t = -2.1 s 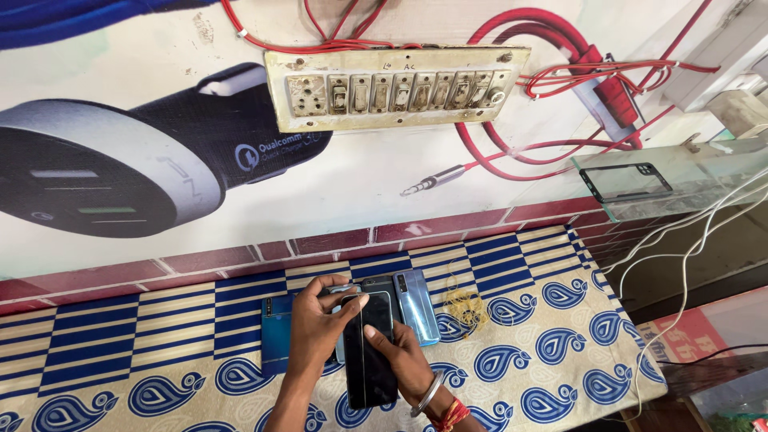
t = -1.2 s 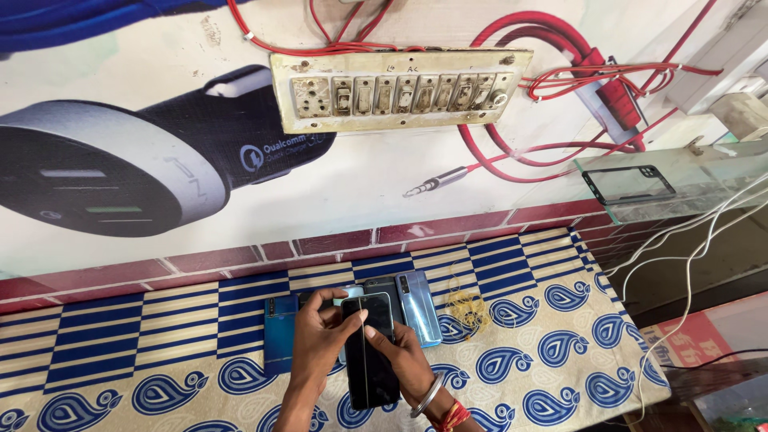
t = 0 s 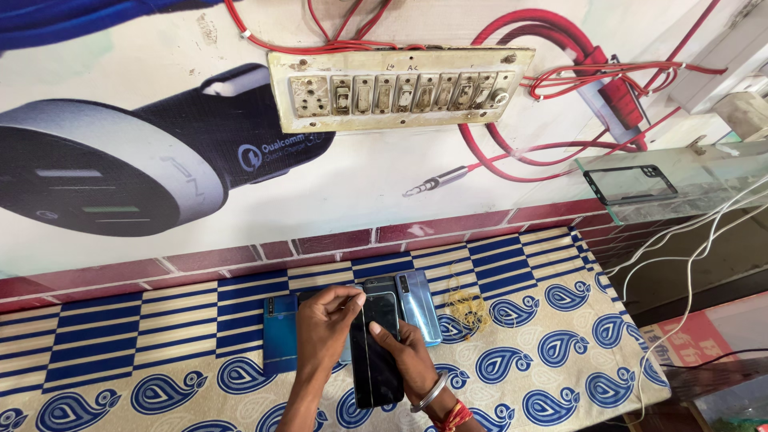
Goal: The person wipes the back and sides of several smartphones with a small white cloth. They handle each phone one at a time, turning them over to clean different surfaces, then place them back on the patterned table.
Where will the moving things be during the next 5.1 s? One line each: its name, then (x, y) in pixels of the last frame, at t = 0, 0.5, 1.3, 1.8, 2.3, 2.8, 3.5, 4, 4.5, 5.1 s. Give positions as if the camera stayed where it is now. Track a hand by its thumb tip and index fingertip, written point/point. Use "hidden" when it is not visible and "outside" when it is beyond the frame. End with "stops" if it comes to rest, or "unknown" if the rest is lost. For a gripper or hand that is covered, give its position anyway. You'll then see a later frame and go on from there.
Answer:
light blue smartphone with a rubber band: (376, 350) (373, 351) (375, 347) (354, 349) (357, 360) (371, 368) (367, 361) (356, 347) (357, 357) (362, 347)
left hand: (364, 298)/(362, 295) (364, 299)/(364, 294) (376, 340)/(370, 334) (342, 330)/(354, 329) (350, 335)/(358, 331) (372, 345)/(379, 337) (369, 339)/(371, 333) (359, 326)/(359, 316) (366, 345)/(361, 342) (369, 332)/(363, 332)
right hand: (372, 326)/(365, 334) (369, 329)/(363, 337) (380, 317)/(366, 331) (398, 322)/(382, 315) (388, 325)/(399, 300) (390, 321)/(390, 322) (378, 336)/(370, 313) (382, 326)/(376, 306) (396, 315)/(378, 307) (385, 320)/(375, 308)

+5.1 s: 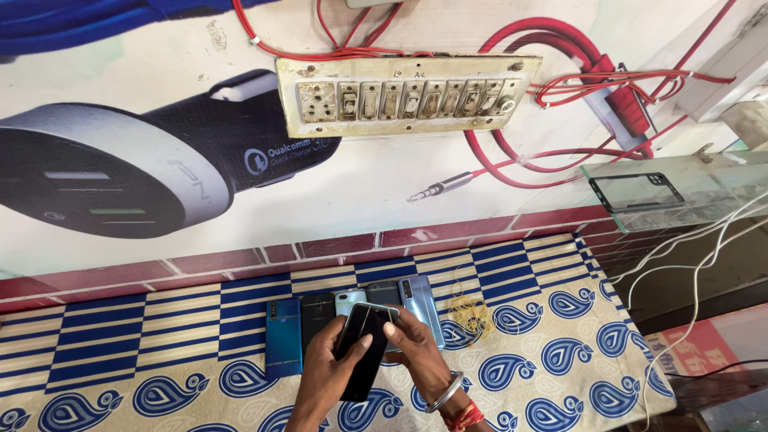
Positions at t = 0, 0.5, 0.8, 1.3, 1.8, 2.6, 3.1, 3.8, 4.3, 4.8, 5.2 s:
light blue smartphone with a rubber band: (364, 352) (364, 351) (364, 338) (365, 317) (372, 321) (373, 323) (382, 340) (387, 361) (391, 365) (396, 366) (387, 352)
left hand: (371, 337)/(365, 336) (373, 337)/(370, 331) (372, 323)/(369, 324) (370, 302)/(368, 299) (377, 307)/(374, 304) (377, 309)/(376, 305) (389, 325)/(386, 326) (392, 346)/(387, 346) (373, 364)/(398, 375) (383, 374)/(384, 370) (381, 369)/(372, 358)
right hand: (387, 325)/(377, 312) (388, 324)/(377, 312) (384, 329)/(371, 318) (384, 332)/(364, 320) (386, 324)/(368, 320) (386, 323)/(377, 316) (409, 301)/(396, 300) (401, 310)/(394, 310) (410, 307)/(403, 303) (411, 301)/(384, 301) (428, 294)/(391, 302)

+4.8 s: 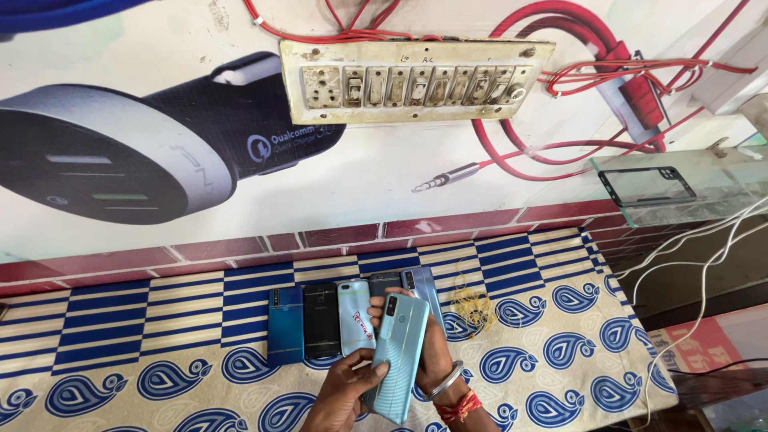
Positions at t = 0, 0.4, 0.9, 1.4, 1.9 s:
light blue smartphone with a rubber band: (397, 356) (388, 343) (392, 349) (402, 355) (408, 349)
left hand: (384, 364)/(385, 360) (382, 359)/(374, 348) (386, 366)/(377, 359) (398, 372)/(390, 366) (404, 360)/(395, 345)
right hand: (414, 292)/(387, 292) (430, 286)/(393, 293) (413, 298)/(404, 290) (422, 305)/(419, 297) (416, 305)/(419, 293)

